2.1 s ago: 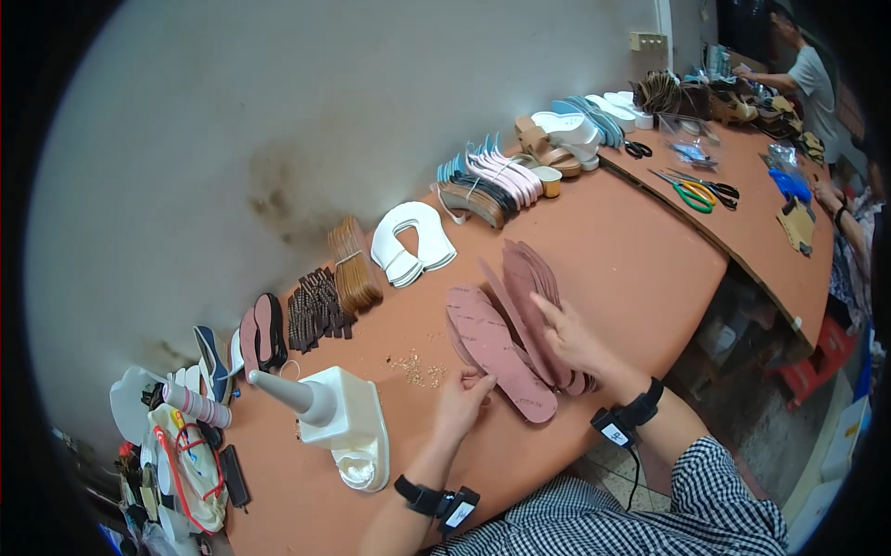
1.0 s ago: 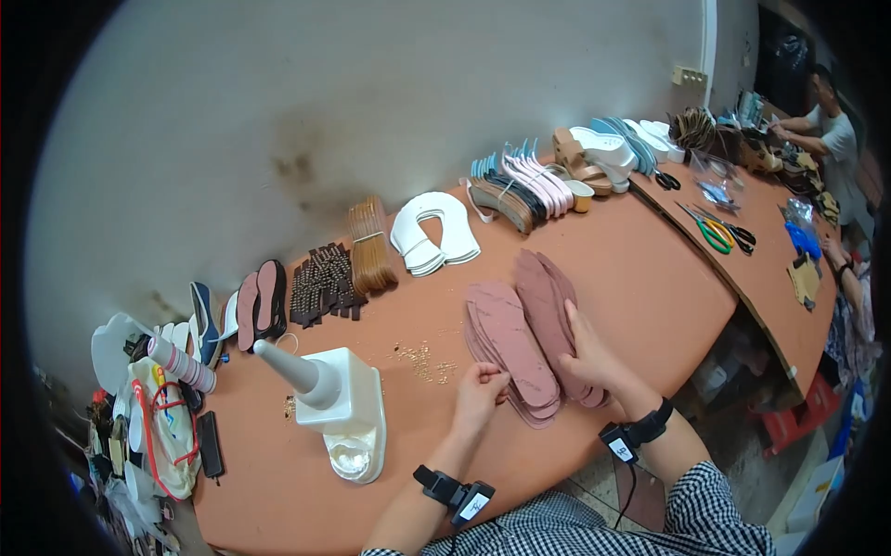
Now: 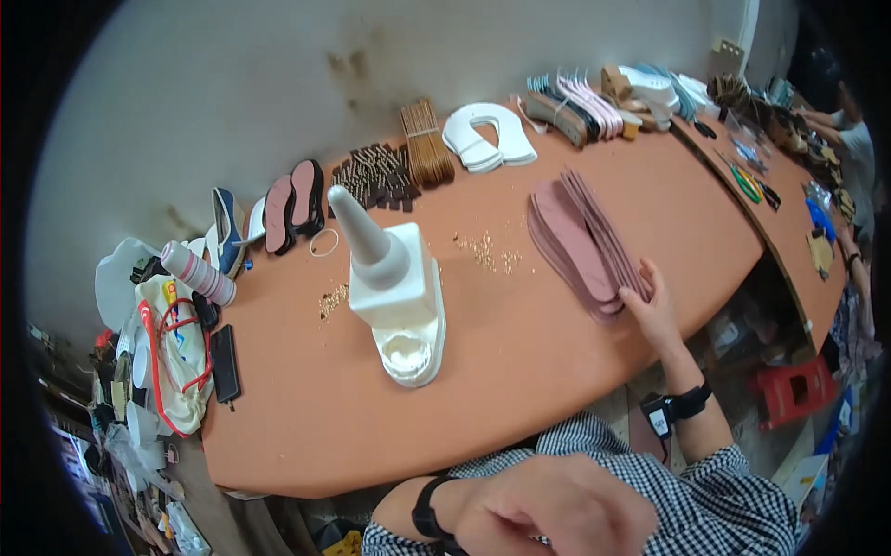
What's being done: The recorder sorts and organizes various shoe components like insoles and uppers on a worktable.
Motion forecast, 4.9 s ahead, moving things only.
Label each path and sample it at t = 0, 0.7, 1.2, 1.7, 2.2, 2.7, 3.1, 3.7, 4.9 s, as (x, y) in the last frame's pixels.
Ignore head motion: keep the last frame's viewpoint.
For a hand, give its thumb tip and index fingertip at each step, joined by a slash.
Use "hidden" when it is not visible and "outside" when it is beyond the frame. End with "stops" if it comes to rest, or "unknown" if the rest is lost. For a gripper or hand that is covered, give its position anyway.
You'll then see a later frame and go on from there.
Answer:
stack of pink insoles: (606, 239) (603, 257) (607, 260) (635, 246) (657, 222) (649, 203) (642, 199) (628, 216) (628, 216)
bunch of pointed pink insoles: hidden hidden hidden hidden (633, 244) (620, 232) (627, 234) (643, 235) (567, 226)
left hand: outside outside outside (620, 434)/(617, 437) (562, 288)/(547, 271) (572, 289)/(564, 267) (557, 288)/(557, 275) (551, 283)/(552, 274) (554, 294)/(547, 253)
right hand: (626, 287)/(637, 265) (645, 287)/(640, 273) (655, 284)/(644, 272) (646, 289)/(638, 275) (659, 287)/(645, 273) (638, 291)/(633, 270) (658, 277)/(646, 261) (677, 272)/(664, 255) (586, 313)/(574, 269)

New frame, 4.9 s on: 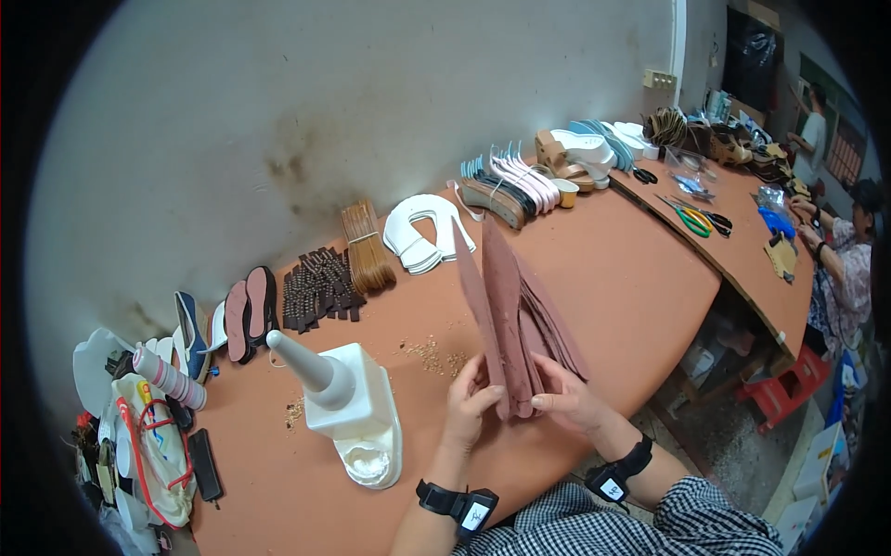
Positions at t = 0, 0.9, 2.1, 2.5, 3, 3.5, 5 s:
bunch of pointed pink insoles: (507, 320) (487, 315) (486, 305) (467, 291) (451, 304) (534, 309) (580, 319)
left hand: (501, 388)/(491, 346) (475, 376)/(475, 343) (481, 373)/(468, 339) (486, 376)/(467, 341) (477, 374)/(464, 343) (515, 383)/(502, 349) (466, 374)/(445, 345)
right hand: (533, 402)/(519, 358) (520, 393)/(506, 347) (506, 373)/(498, 357) (523, 355)/(519, 347) (534, 350)/(534, 340) (510, 372)/(507, 348) (541, 384)/(537, 362)

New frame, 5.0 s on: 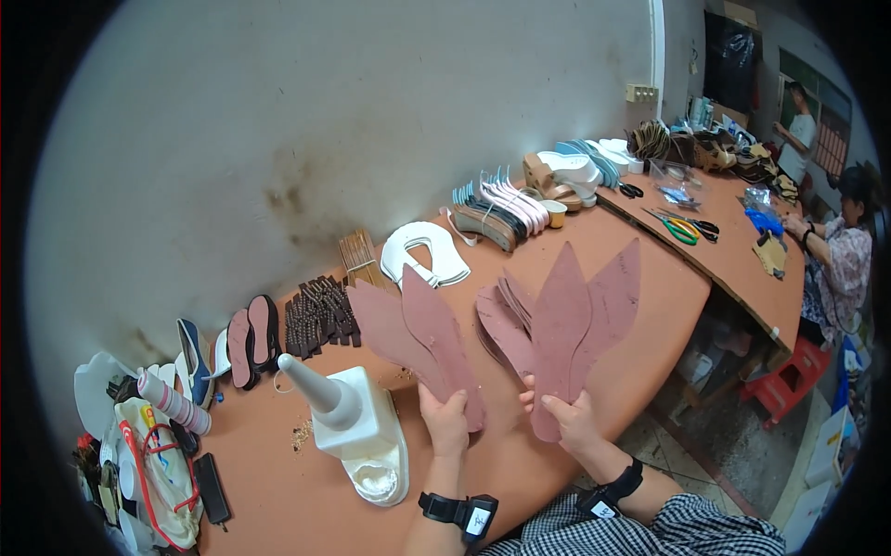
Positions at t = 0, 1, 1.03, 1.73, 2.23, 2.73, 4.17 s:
bunch of pointed pink insoles: (574, 334) (620, 323) (623, 323) (621, 334) (548, 320) (561, 326) (561, 326)
plain pink insole: (394, 338) (462, 340) (464, 340) (496, 344) (476, 340) (520, 336) (489, 372)
pointed pink insole with printed marks: (440, 345) (464, 341) (465, 342) (486, 347) (461, 351) (500, 362) (549, 360)
left hand: (468, 393)/(446, 365) (495, 383)/(462, 364) (494, 382)/(462, 364) (496, 368)/(477, 354) (468, 380)/(448, 360) (500, 400)/(492, 372) (506, 398)/(510, 381)
right hand: (541, 398)/(536, 377) (611, 357)/(587, 354) (615, 356)/(590, 354) (616, 368)/(588, 367) (555, 343)/(570, 327) (518, 366)/(496, 361) (554, 369)/(540, 360)

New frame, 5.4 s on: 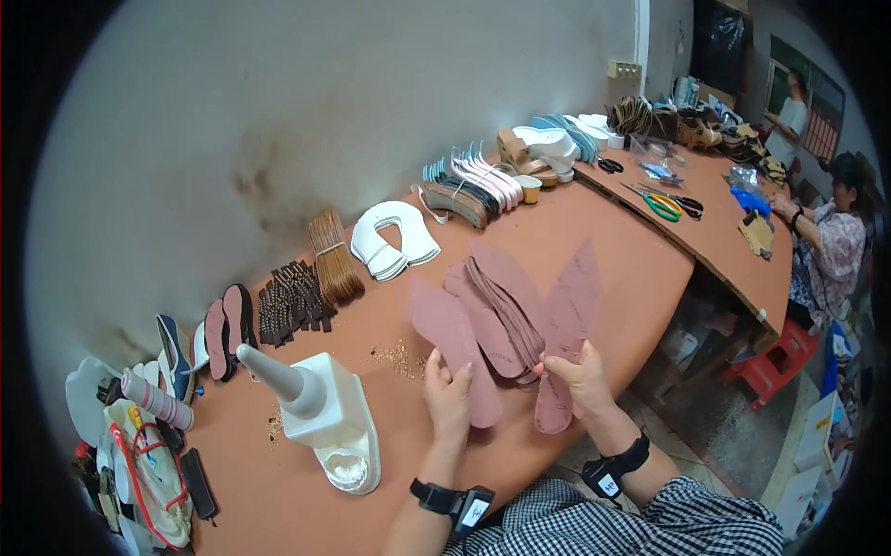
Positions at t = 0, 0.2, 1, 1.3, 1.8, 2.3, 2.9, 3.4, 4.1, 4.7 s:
plain pink insole: (457, 352) (475, 323) (486, 327) stops
pointed pink insole with printed marks: (565, 335) (574, 336) (516, 356) (511, 360) (492, 377) (421, 410) (434, 393) (410, 433) (353, 481) (417, 411)
left hand: (468, 364)/(449, 343) (490, 339)/(459, 322) (475, 382)/(489, 393) (497, 392)/(494, 404) (476, 418)/(483, 422) (411, 492)/(412, 494) outside (414, 492)/(393, 494) (357, 550)/outside outside
right hand: (549, 356)/(555, 338) (559, 356)/(562, 340) (510, 380)/(506, 359) (522, 365)/(508, 362) (503, 377)/(492, 388) (437, 418)/(422, 426) (434, 427)/(425, 394) (416, 448)/(408, 439) (372, 507)/(366, 501) (431, 422)/(429, 434)

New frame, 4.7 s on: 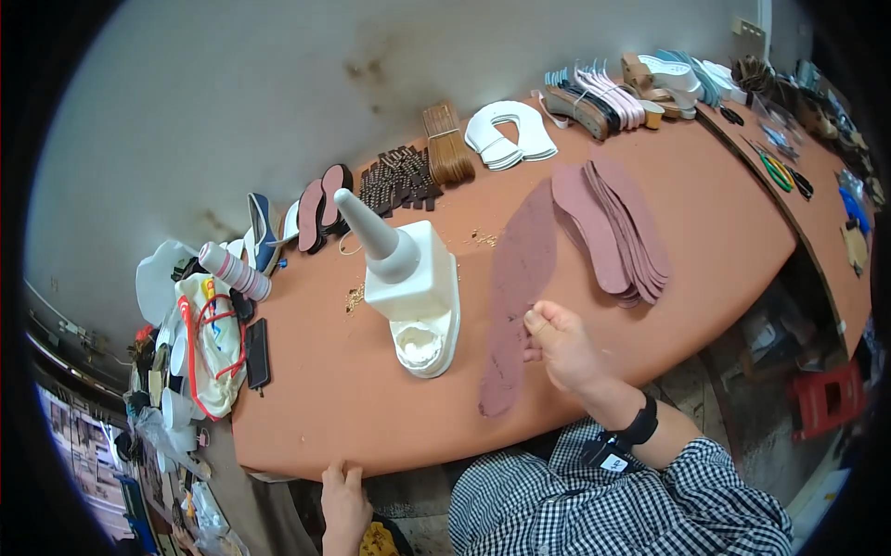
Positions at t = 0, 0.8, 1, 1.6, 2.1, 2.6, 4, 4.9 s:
pointed pink insole with printed marks: (517, 293) (545, 306) (565, 293) (545, 224) (593, 217) stops
left hand: (363, 485)/(356, 472) (533, 375)/(519, 377) (547, 363)/(540, 362) (551, 270)/(551, 272) (567, 288)/(566, 273) (572, 340)/(601, 320) (308, 409)/(291, 402) (329, 391)/(330, 385)
right hand: (526, 311)/(520, 323) (565, 330)/(578, 332) (605, 308)/(615, 309) (698, 236)/(701, 237) (703, 256)/(709, 253) (703, 274)/(706, 267) (711, 280)/(709, 273) (704, 275)/(703, 269)

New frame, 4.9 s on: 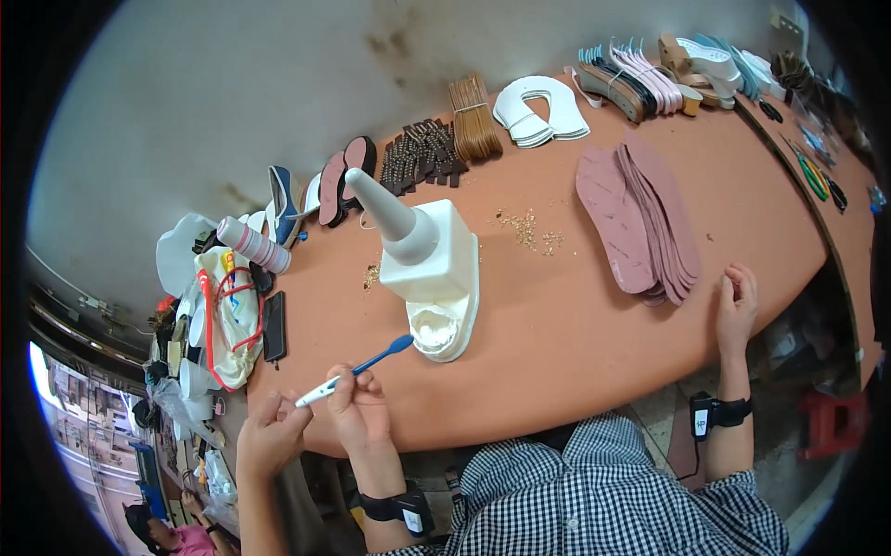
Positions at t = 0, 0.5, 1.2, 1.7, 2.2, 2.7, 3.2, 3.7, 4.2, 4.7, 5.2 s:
pointed pink insole with printed marks: (615, 221) (615, 221) (615, 221) (615, 221) (615, 221) (615, 221) (615, 221) (615, 221) (615, 221) (620, 195) (622, 191)
blue and white toothbrush: (354, 373) (347, 388) (383, 370) (438, 349) (403, 331) (385, 328) (366, 325) (374, 330) (418, 336) (418, 343) (401, 356)
left hand: (338, 373)/(339, 367) (380, 399)/(349, 372) (396, 395)/(372, 367) (465, 350)/(455, 334) (429, 334)/(421, 323) (391, 262)/(394, 249) (357, 315)/(362, 305) (370, 335)/(379, 320) (419, 361)/(417, 342) (414, 368)/(412, 350) (408, 371)/(408, 359)
right hand: (729, 278)/(728, 272) (705, 290)/(712, 274) (620, 266)/(636, 224) (634, 265)/(640, 228) (632, 267)/(635, 224) (613, 258)/(611, 213) (631, 248)/(647, 217) (635, 245)/(650, 211) (645, 238)/(652, 211) (647, 239)/(657, 221) (631, 247)/(645, 229)

